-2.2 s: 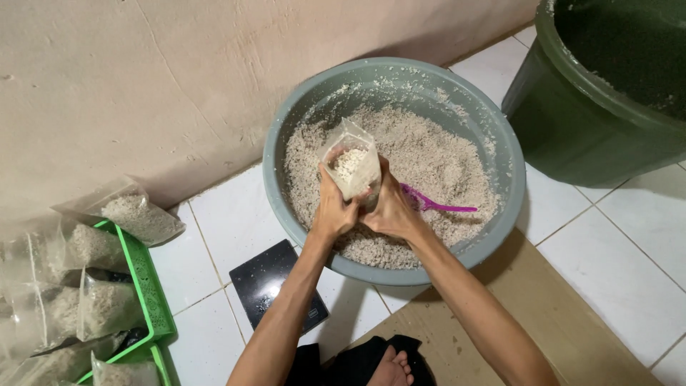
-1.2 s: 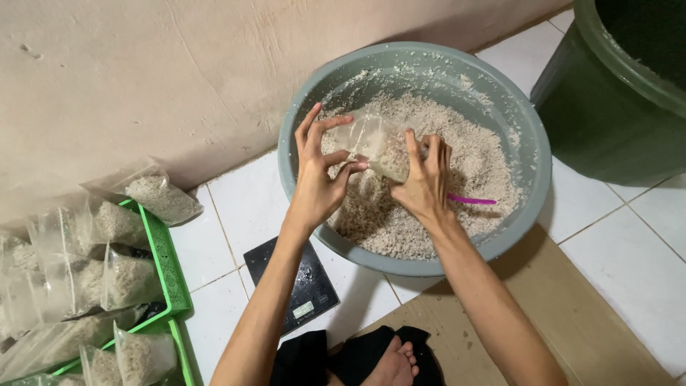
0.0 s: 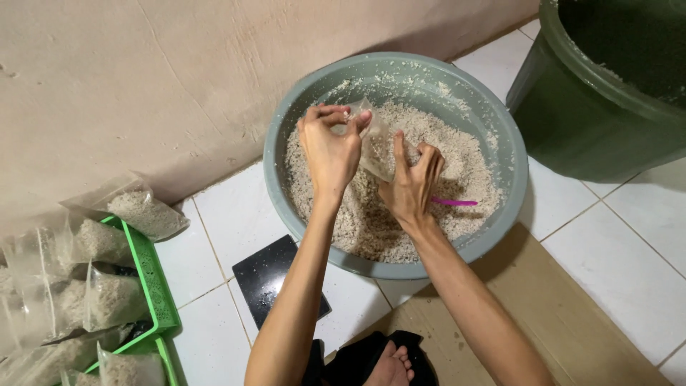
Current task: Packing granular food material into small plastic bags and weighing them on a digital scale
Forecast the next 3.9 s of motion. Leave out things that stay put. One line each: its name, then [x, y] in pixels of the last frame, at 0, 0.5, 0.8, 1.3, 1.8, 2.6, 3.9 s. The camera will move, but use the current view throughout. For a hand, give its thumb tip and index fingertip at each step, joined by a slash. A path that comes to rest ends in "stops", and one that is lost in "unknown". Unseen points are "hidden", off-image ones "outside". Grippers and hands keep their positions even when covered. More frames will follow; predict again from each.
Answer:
clear plastic bag of grains: [376, 145] [377, 143] [376, 144] [380, 143] [383, 152] [389, 144] [396, 142]
left hand: [367, 116]/[359, 129] [336, 113]/[328, 117] [310, 118]/[316, 143] [336, 151]/[321, 141] [364, 158]/[340, 171] [311, 148]/[316, 148] [379, 137]/[375, 145]
right hand: [390, 169]/[397, 135] [388, 166]/[400, 131] [389, 168]/[405, 131] [385, 162]/[413, 131] [376, 158]/[418, 137] [397, 157]/[423, 133] [397, 148]/[430, 132]

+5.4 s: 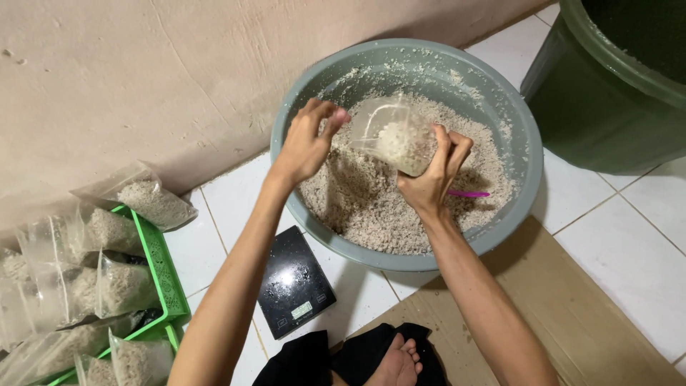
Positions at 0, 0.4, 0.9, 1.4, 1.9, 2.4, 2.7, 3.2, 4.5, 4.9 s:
clear plastic bag of grains: [399, 139] [390, 143] [385, 142] [393, 142] [394, 139] [397, 135] [394, 138] [401, 141] [395, 149] [284, 204]
left hand: [343, 114]/[346, 125] [354, 142]/[349, 143] [362, 115]/[363, 109] [395, 103]/[391, 99] [380, 87]/[378, 93] [359, 139]/[350, 133] [377, 87]/[369, 86] [399, 92]/[396, 89] [368, 213]/[361, 180] [305, 254]/[271, 209]
right hand: [403, 153]/[429, 124] [401, 156]/[420, 127] [386, 157]/[410, 126] [382, 164]/[411, 126] [379, 164]/[411, 127] [392, 165]/[415, 126] [386, 171]/[413, 127] [391, 179]/[411, 132] [371, 185]/[400, 139] [265, 243]/[310, 185]

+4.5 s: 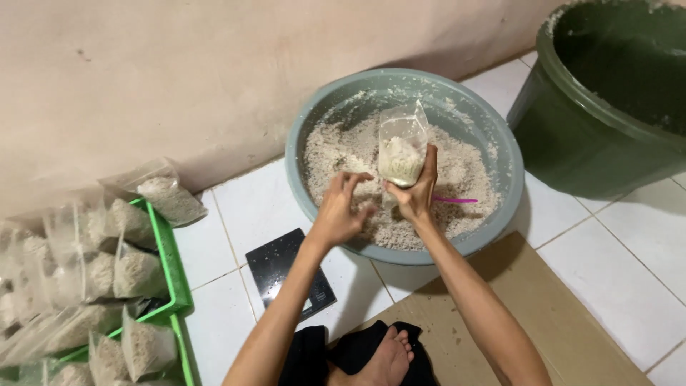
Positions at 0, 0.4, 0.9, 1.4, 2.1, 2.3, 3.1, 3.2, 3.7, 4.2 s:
clear plastic bag of grains: [402, 150] [314, 186] [242, 263] [279, 274] [278, 280] stops
left hand: [375, 208]/[370, 179] [321, 239]/[295, 198] [272, 296]/[247, 260] [285, 307]/[269, 282] [294, 310]/[265, 278] [278, 313]/[253, 281] [242, 305]/[256, 285] stops
right hand: [379, 183]/[405, 144] [290, 224]/[330, 178] [247, 306]/[256, 247] [274, 308]/[285, 271] [285, 314]/[288, 273] [303, 298]/[300, 262] [319, 268]/[309, 254] [319, 269]/[309, 255] [320, 272]/[324, 257] [442, 207]/[442, 190]

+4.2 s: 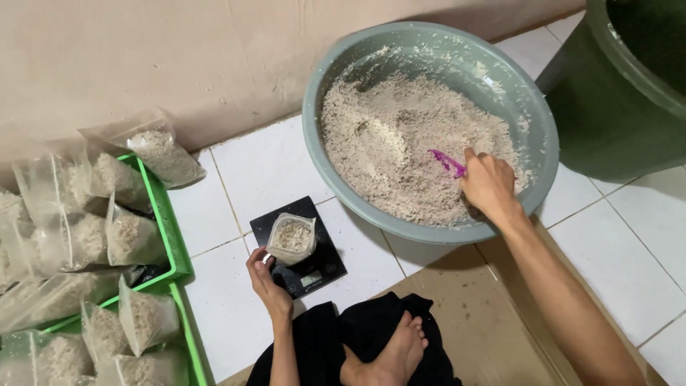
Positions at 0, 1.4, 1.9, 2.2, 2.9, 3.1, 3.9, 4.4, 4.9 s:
magenta plastic scoop: [460, 169] [466, 158] [451, 162] [388, 178] [322, 203] [323, 206] [277, 223] [319, 169] [316, 170]
right hand: [468, 177]/[469, 159] [487, 167]/[486, 167] [465, 170]/[463, 165] [406, 183]/[401, 176] [340, 205]/[337, 195] [344, 207]/[336, 193] [301, 211]/[281, 199] [307, 217]/[291, 209] [300, 215]/[274, 192]

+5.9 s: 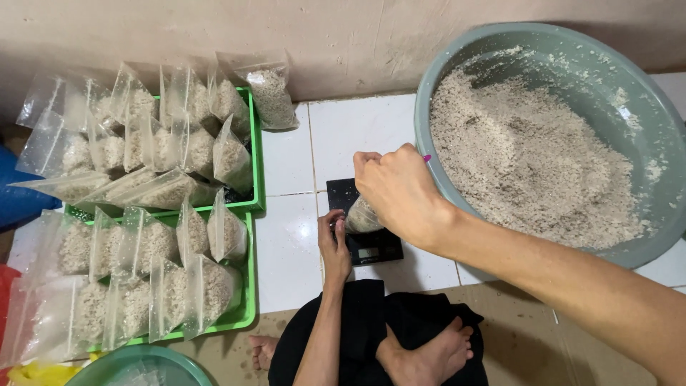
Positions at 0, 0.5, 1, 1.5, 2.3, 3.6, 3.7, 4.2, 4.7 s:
magenta plastic scoop: [427, 158] [386, 197] [404, 178] [411, 188] [461, 181] [576, 209] [574, 206] [544, 196] [436, 173]
right hand: [395, 190]/[378, 167] [412, 187]/[397, 159] [444, 181]/[424, 156] [449, 196]/[421, 168] [495, 182]/[480, 158] [593, 213]/[594, 207] [589, 215]/[587, 207] [557, 201]/[559, 194] [455, 179]/[455, 160]

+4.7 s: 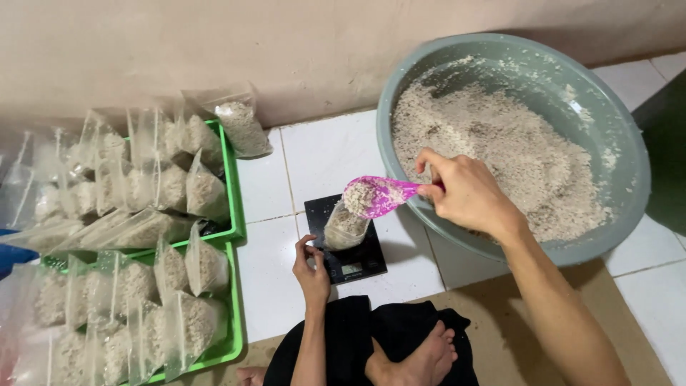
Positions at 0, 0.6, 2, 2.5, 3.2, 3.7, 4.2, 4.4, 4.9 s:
magenta plastic scoop: [406, 190] [383, 199] [374, 209] [384, 204] [504, 193] [530, 195] [531, 194] [541, 195] [537, 194]
right hand: [425, 194]/[422, 177] [405, 202]/[387, 176] [410, 209]/[388, 197] [420, 205]/[398, 191] [537, 202]/[526, 161] [553, 206]/[550, 188] [556, 205]/[555, 187] [568, 214]/[567, 188] [554, 204]/[554, 191]

